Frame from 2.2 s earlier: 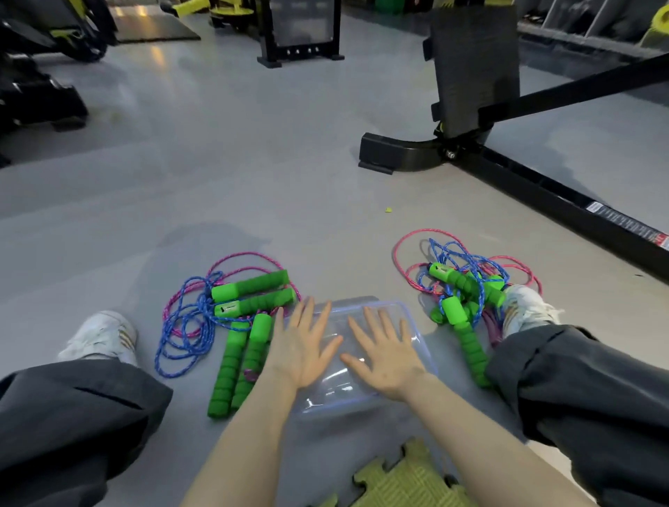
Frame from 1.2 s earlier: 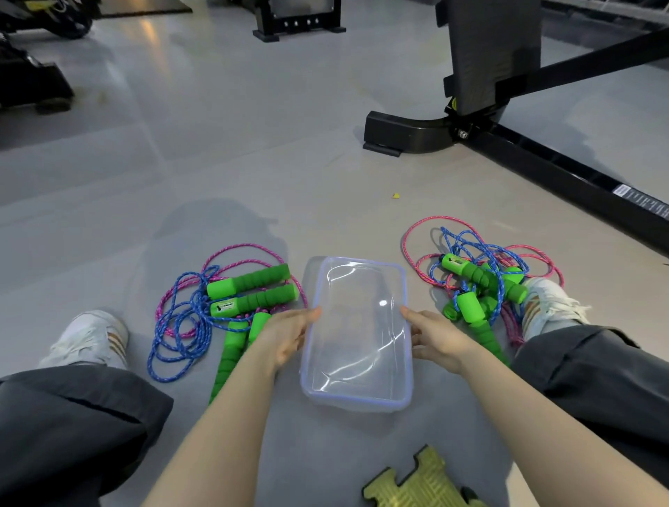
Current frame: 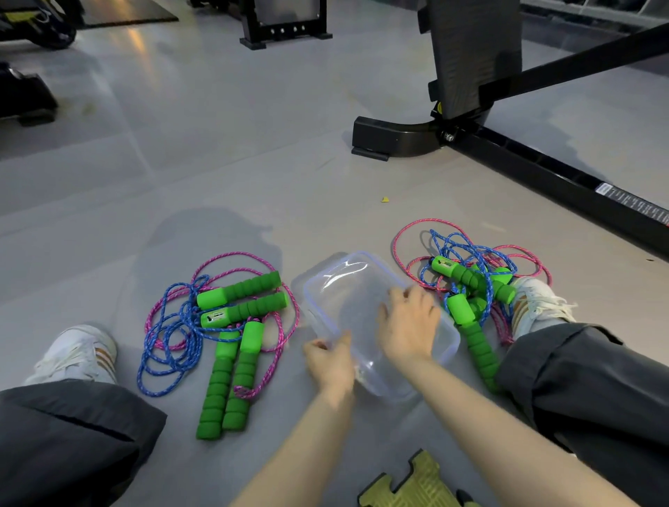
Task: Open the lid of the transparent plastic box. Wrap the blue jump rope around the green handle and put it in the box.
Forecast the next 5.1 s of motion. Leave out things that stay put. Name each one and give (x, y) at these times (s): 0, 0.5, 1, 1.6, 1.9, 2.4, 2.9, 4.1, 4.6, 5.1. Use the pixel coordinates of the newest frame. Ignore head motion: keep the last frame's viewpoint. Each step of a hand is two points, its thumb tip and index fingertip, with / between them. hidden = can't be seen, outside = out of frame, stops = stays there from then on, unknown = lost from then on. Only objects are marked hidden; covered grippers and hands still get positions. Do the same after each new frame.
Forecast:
transparent plastic box: (372, 330) (357, 333) (353, 341) (353, 337) (353, 336) (357, 336) (378, 359) (358, 337) (370, 333) (365, 344)
clear lid with blue rim: (374, 322) (358, 322) (354, 330) (353, 328) (351, 327) (357, 314) (285, 253) (358, 351) (368, 349) (365, 360)
left hand: (345, 331)/(330, 339) (293, 306)/(300, 318) (282, 329)/(289, 326) (280, 316)/(268, 307) (365, 372)/(342, 319) (368, 351)/(354, 326) (253, 235)/(279, 236) (332, 334)/(301, 331) (331, 305)/(324, 283) (316, 326)/(304, 302)
right hand: (383, 305)/(393, 295) (362, 333)/(353, 311) (407, 304)/(412, 323) (410, 300)/(438, 318) (417, 302)/(438, 319) (444, 290)/(425, 296) (418, 286)/(408, 281) (396, 311)/(409, 303) (418, 357)/(452, 345) (417, 316)/(418, 281)

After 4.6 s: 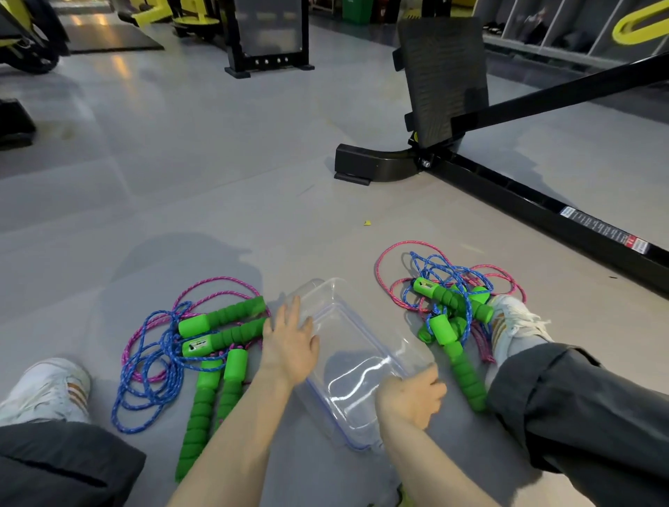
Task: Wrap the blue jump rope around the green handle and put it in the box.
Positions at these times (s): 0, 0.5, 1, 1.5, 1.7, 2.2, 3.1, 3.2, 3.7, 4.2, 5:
transparent plastic box: (355, 359) (350, 370) stops
blue jump rope with green handles: (221, 326) (221, 326) (221, 326) (209, 312) (214, 314) (217, 309) (183, 216) (160, 185) (54, 136) (94, 223) (77, 247)
left hand: (316, 330)/(309, 308) (301, 353)/(289, 328) (288, 330)/(275, 304) (255, 338)/(235, 291) (256, 337)/(237, 308) (244, 326)/(233, 297) (245, 235)/(227, 219) (234, 208)/(220, 192) (203, 169)/(163, 129) (228, 273)/(248, 215) (207, 268)/(229, 240)
right hand: (402, 381)/(435, 367) (401, 339)/(401, 304) (367, 322)/(367, 280) (273, 303)/(266, 278) (269, 302)/(265, 276) (272, 301)/(272, 276) (232, 301)/(266, 251) (209, 280)/(248, 229) (227, 235)/(231, 208) (270, 249)/(262, 215) (250, 280)/(238, 222)

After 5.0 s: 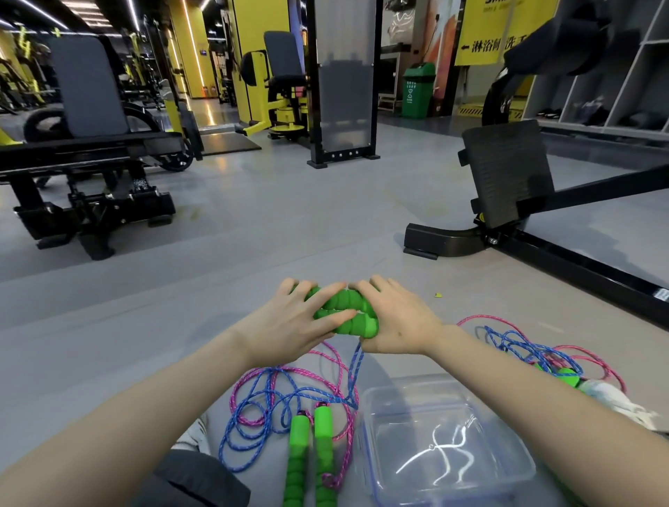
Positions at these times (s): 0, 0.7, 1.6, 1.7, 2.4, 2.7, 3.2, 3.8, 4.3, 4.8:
blue jump rope with green handles: (345, 312) (351, 329) (323, 274) (335, 274) (287, 248) (254, 247) (234, 236) (289, 209) (356, 250) (374, 263)
left hand: (333, 327)/(347, 306) (315, 336)/(351, 328) (287, 288)/(321, 276) (295, 288)/(330, 275) (254, 268)/(285, 252) (227, 267)/(258, 251) (213, 253)/(234, 241) (262, 242)/(290, 216) (320, 264)/(352, 255) (336, 279)/(371, 268)
right hand: (360, 339)/(351, 293) (374, 357)/(353, 308) (341, 351)/(338, 320) (330, 323)/(329, 298) (389, 269)/(403, 282) (442, 237)/(449, 253) (476, 248)/(466, 245) (499, 148)/(497, 161) (424, 304)/(430, 255) (392, 294)/(404, 305)

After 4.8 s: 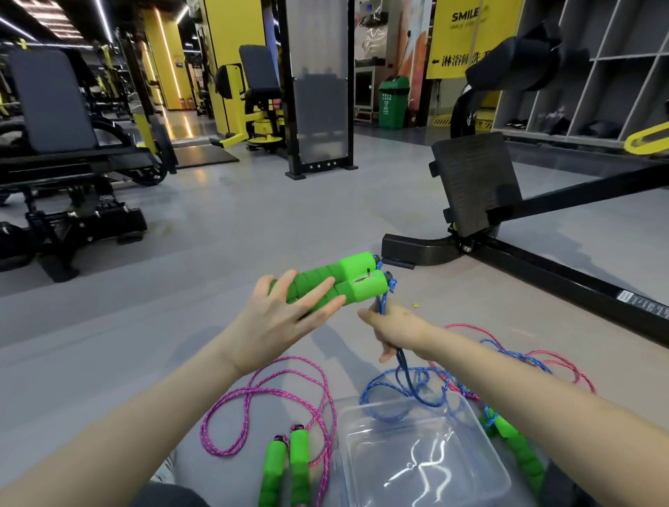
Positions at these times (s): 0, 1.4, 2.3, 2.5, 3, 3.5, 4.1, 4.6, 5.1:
blue jump rope with green handles: (337, 283) (397, 311) (352, 322) (387, 350) (399, 298) (342, 287) (329, 299) (387, 330) (365, 300)
left hand: (298, 301)/(335, 287) (360, 328)/(392, 318) (325, 333)/(356, 325) (352, 353)/(387, 351) (355, 320)/(390, 305) (307, 310)/(342, 292) (301, 317)/(332, 305) (353, 336)/(384, 331) (322, 320)/(363, 304)
right hand: (361, 312)/(372, 323) (387, 277)/(395, 294) (373, 299)/(409, 316) (385, 284)/(419, 310) (395, 307)/(402, 315) (380, 337)/(378, 339) (384, 273)/(388, 290) (407, 293)/(402, 309) (381, 323)/(373, 343)

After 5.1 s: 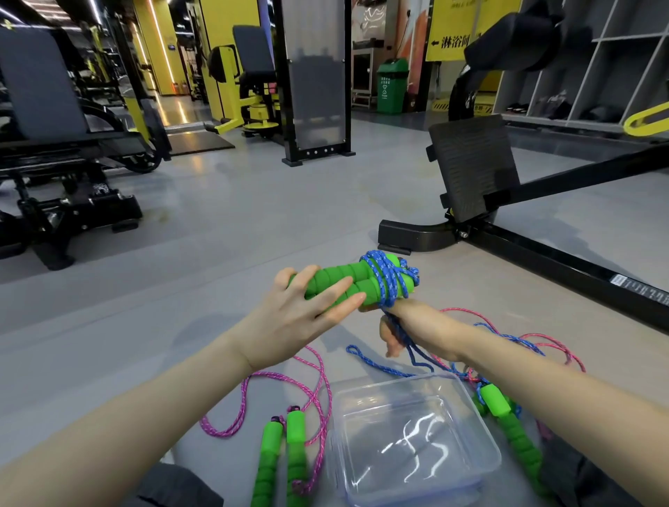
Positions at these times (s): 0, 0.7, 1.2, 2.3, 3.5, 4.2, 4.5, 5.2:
blue jump rope with green handles: (359, 282) (308, 233) (268, 240) (356, 268) (394, 320) (316, 239) (303, 236) (269, 215)
left hand: (316, 302)/(356, 285) (282, 253)/(308, 236) (236, 269)/(269, 245) (315, 278)/(350, 269) (353, 326)/(388, 321) (279, 264)/(313, 244) (271, 258)/(303, 240) (243, 239)/(271, 217)
right hand: (375, 305)/(367, 325) (403, 263)/(403, 271) (355, 274)/(381, 283) (390, 356)/(381, 294) (377, 252)/(415, 268) (360, 297)/(362, 301) (373, 300)/(350, 298) (363, 296)/(377, 319)

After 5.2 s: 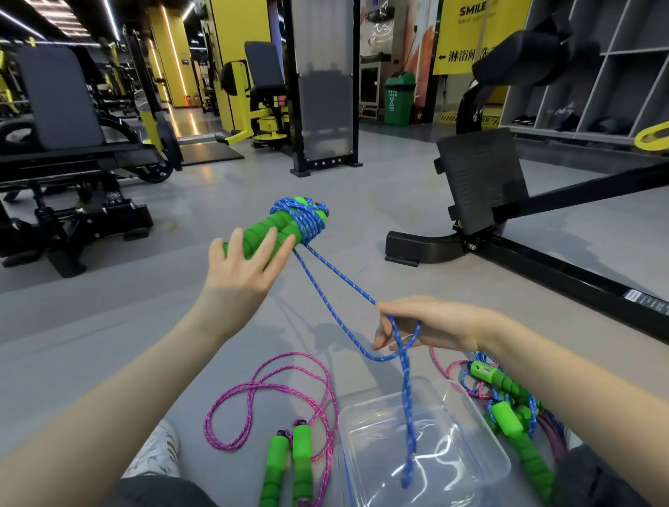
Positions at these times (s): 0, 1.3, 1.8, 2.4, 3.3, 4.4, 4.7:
blue jump rope with green handles: (280, 229) (205, 245) (211, 249) (189, 248) (188, 271) (260, 316) (237, 293)
left hand: (254, 253)/(282, 230) (178, 276)/(208, 245) (176, 280)/(209, 251) (162, 279)/(191, 251) (159, 297)/(190, 270) (229, 329)/(265, 312) (208, 308)/(241, 290)
right hand: (372, 310)/(387, 335) (415, 318)/(449, 320) (447, 335)/(445, 340) (437, 323)/(449, 356) (439, 336)/(444, 339) (441, 328)/(471, 315) (427, 314)/(455, 341)

